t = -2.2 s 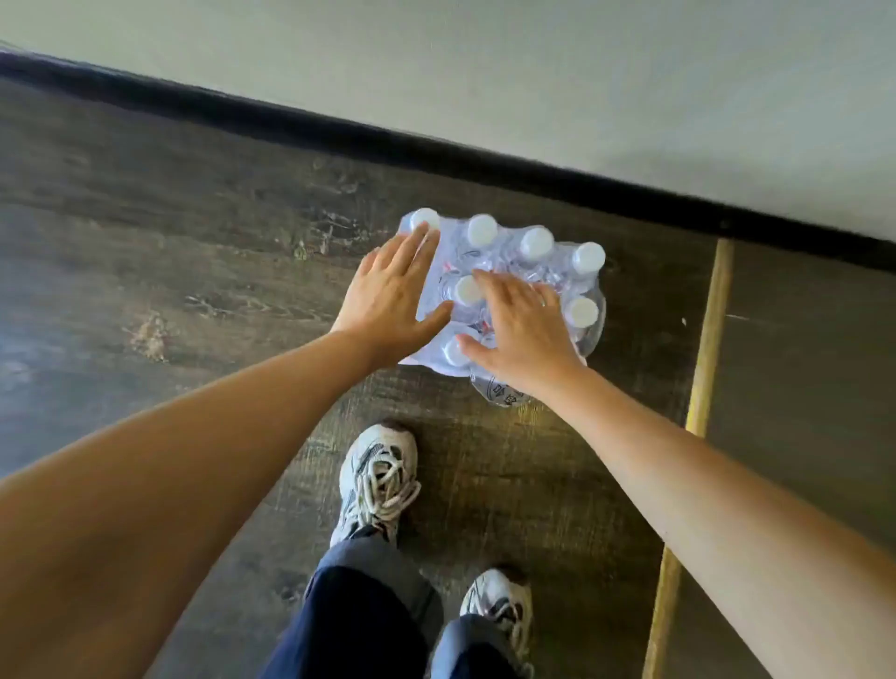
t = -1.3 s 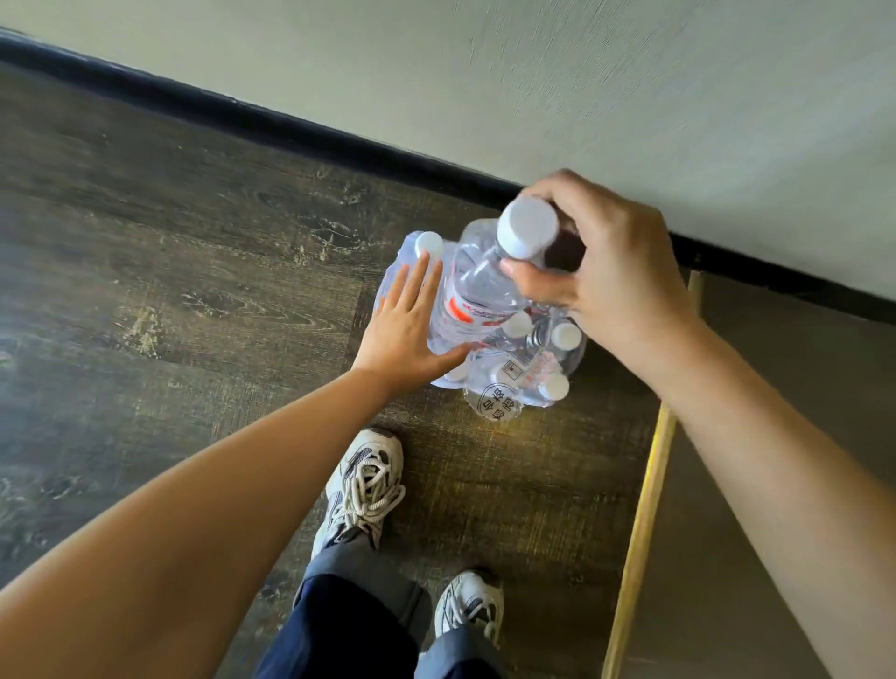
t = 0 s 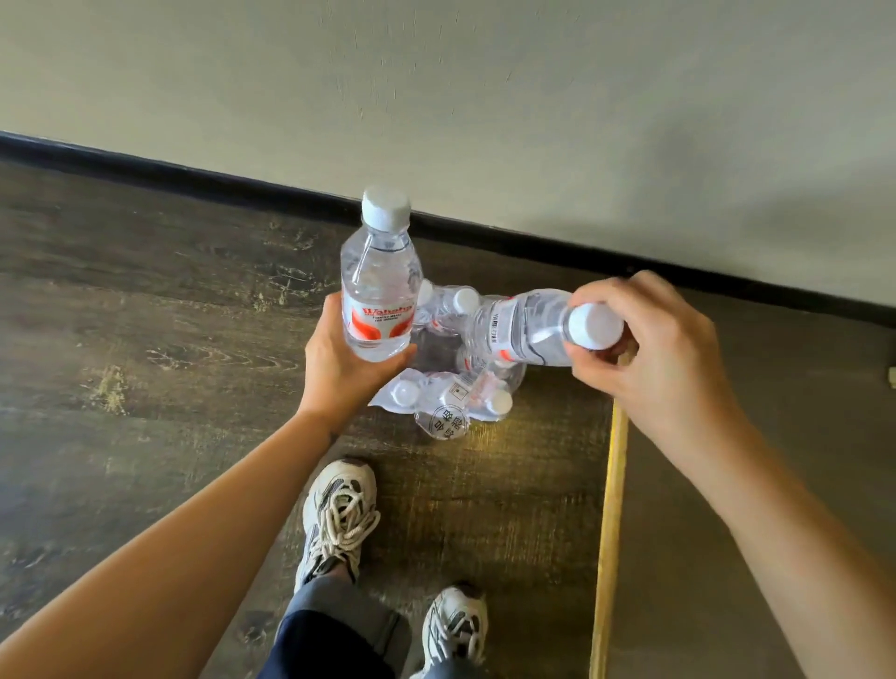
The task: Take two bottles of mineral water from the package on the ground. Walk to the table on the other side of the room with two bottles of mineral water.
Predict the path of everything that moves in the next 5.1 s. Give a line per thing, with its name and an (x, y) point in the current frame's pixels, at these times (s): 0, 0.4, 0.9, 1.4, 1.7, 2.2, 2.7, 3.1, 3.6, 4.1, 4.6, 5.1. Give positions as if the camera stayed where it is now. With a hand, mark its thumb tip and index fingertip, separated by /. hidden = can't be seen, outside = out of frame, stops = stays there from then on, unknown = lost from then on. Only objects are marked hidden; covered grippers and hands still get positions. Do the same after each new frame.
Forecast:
clear water bottle with white cap and red-white label: (379, 291) (422, 291) (489, 292) (371, 236) hidden hidden hidden hidden hidden hidden hidden hidden
clear water bottle with white cap and red-white label: (529, 329) (536, 343) (540, 339) (497, 283) hidden hidden hidden hidden hidden hidden hidden hidden
left hand: (416, 351)/(371, 296) (449, 354)/(406, 296) (505, 353)/(469, 296) (423, 315)/(363, 260) unknown
right hand: (573, 346)/(578, 310) (542, 340)/(564, 308) (499, 372)/(530, 319) (454, 337)/(478, 285) unknown

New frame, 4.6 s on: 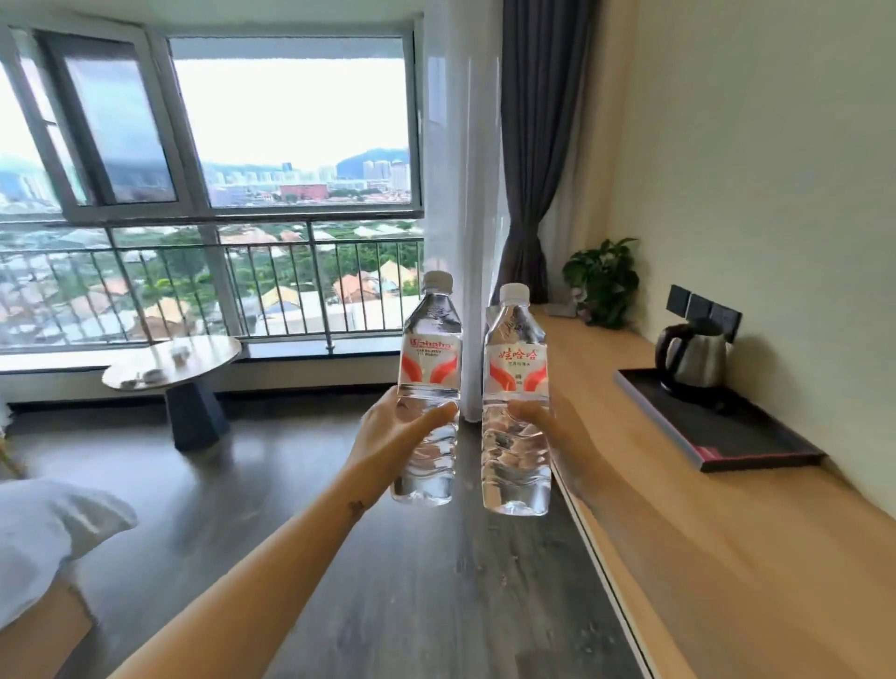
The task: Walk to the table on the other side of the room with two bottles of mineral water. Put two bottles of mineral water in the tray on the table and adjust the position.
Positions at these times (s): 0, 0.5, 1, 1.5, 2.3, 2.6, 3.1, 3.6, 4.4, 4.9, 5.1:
clear water bottle with white cap and red-white label: (428, 388) (548, 290) (661, 289) (786, 364) (778, 396) (783, 400) (771, 382) (766, 373) (760, 368) (763, 375) (766, 373)
clear water bottle with white cap and red-white label: (515, 399) (601, 309) (691, 301) (808, 374) (803, 406) (809, 412) (795, 393) (786, 383) stops
left hand: (458, 410)/(439, 393) (559, 301)/(559, 303) (664, 301)/(670, 299) (773, 379)/(788, 372) (771, 412)/(782, 400) (771, 418)/(788, 401) (768, 382)/(785, 363) (804, 357)/(810, 354) (783, 360)/(805, 356) stops
right hand: (502, 405)/(497, 381) (590, 311)/(596, 308) (683, 302)/(693, 304) (785, 378)/(832, 384) (779, 418)/(825, 412) (778, 422)/(829, 422) (792, 386)/(854, 379) (807, 365)/(823, 360) (815, 375)/(819, 363) (807, 378)/(825, 370) (809, 378)/(824, 369)

